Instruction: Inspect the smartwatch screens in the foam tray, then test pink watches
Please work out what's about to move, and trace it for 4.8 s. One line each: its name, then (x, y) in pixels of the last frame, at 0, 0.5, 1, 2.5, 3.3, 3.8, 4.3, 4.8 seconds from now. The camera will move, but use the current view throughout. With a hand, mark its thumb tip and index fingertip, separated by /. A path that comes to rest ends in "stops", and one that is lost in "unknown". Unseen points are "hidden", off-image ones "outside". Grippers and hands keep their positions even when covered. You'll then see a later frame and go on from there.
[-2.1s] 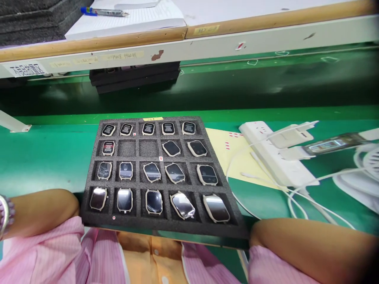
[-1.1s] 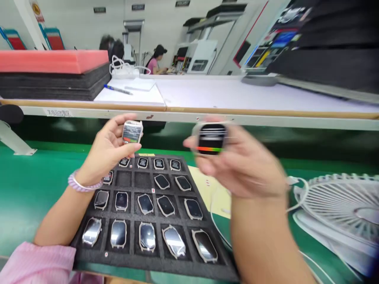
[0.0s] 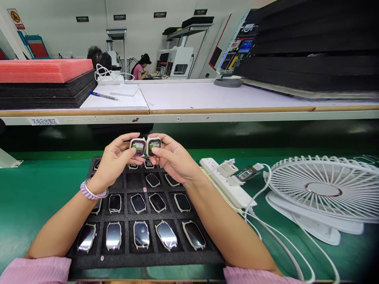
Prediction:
square silver smartwatch: (138, 147) (136, 110) (132, 34) (129, 150) hidden hidden hidden (113, 176)
square silver smartwatch: (154, 147) (160, 108) hidden (158, 147) hidden hidden (146, 159) (134, 173)
left hand: (140, 150)/(139, 136) (132, 115)/(137, 98) (145, 77)/(136, 28) (142, 146)/(135, 121) unknown
right hand: (149, 151)/(149, 140) (159, 94)/(150, 101) (164, 51)/(162, 28) (153, 145)/(147, 124) unknown

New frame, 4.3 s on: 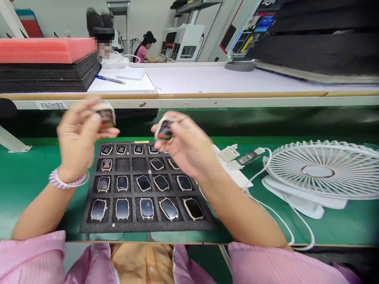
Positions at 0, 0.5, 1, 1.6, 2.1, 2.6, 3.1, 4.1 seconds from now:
square silver smartwatch: hidden (124, 157) (122, 163) stops
square silver smartwatch: (165, 130) (141, 153) (141, 163) stops
square silver smartwatch: (156, 163) hidden hidden (162, 161) (137, 115) (129, 121) (132, 122) (132, 122)
square silver smartwatch: (173, 164) hidden hidden (175, 161) (163, 117) (156, 122) (151, 126) (156, 126)
right hand: (169, 127)/(165, 122) (142, 166)/(137, 147) (143, 162)/(140, 150) (171, 165)/(172, 162) (163, 117)/(158, 114) (158, 127)/(152, 116) (152, 130)/(148, 121) (158, 129)/(151, 119)

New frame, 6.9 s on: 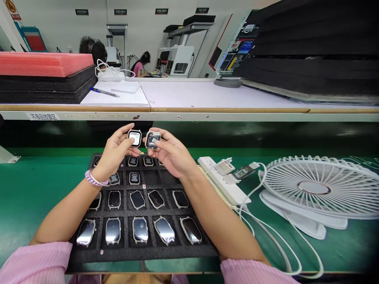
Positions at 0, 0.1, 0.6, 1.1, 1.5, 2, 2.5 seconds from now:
square silver smartwatch: (134, 138) (135, 138) (137, 141) (137, 141) (138, 141) (141, 143) (141, 143)
left hand: (134, 138)/(134, 125) (135, 140)/(135, 125) (138, 144)/(136, 133) (140, 145)/(137, 133) (138, 147)/(138, 133) (139, 142)/(141, 133) (142, 144)/(141, 134)

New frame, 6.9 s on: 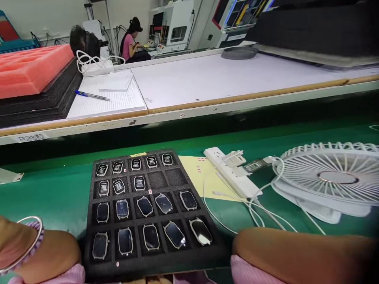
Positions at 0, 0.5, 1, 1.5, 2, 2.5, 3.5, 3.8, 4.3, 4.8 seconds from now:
square silver smartwatch: hidden hidden (73, 181) (120, 167) (128, 167) (129, 169) (118, 137) (116, 130) (105, 123) (91, 127)
square silver smartwatch: hidden hidden hidden (152, 162) (152, 168) (151, 167) (148, 137) (158, 125) (159, 117) (163, 118)

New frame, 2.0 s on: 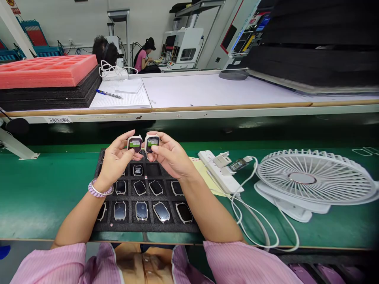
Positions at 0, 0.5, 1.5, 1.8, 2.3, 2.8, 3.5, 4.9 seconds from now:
square silver smartwatch: (134, 144) (135, 145) (132, 115) (131, 112) (122, 110) (115, 108) (124, 111) hidden
square silver smartwatch: (152, 144) (152, 143) (152, 114) (160, 112) (161, 109) (164, 108) (164, 108) hidden
left hand: (136, 149)/(134, 131) (133, 147)/(136, 133) (129, 119)/(131, 97) (128, 119)/(129, 94) (124, 118)/(120, 93) (126, 115)/(113, 89) (135, 117)/(124, 94) unknown
right hand: (150, 148)/(147, 135) (149, 147)/(147, 135) (161, 103)/(150, 100) (166, 103)/(156, 98) (165, 109)/(160, 96) (161, 116)/(162, 93) (162, 113)/(162, 95) unknown

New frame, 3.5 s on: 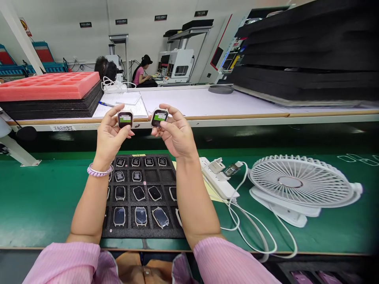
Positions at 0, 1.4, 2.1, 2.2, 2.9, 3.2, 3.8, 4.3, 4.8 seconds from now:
square silver smartwatch: (125, 120) hidden (119, 121) (130, 124) (154, 174) (152, 176) stops
square silver smartwatch: (159, 118) hidden (371, 125) (286, 121) (175, 168) (168, 174) stops
square silver smartwatch: (108, 193) (108, 193) (108, 193) (108, 193) (108, 193) (108, 193) (102, 196) (100, 132) (118, 122)
square silver smartwatch: (120, 192) (120, 192) (120, 192) (120, 192) (120, 192) (120, 192) (116, 195) (132, 144) (140, 122)

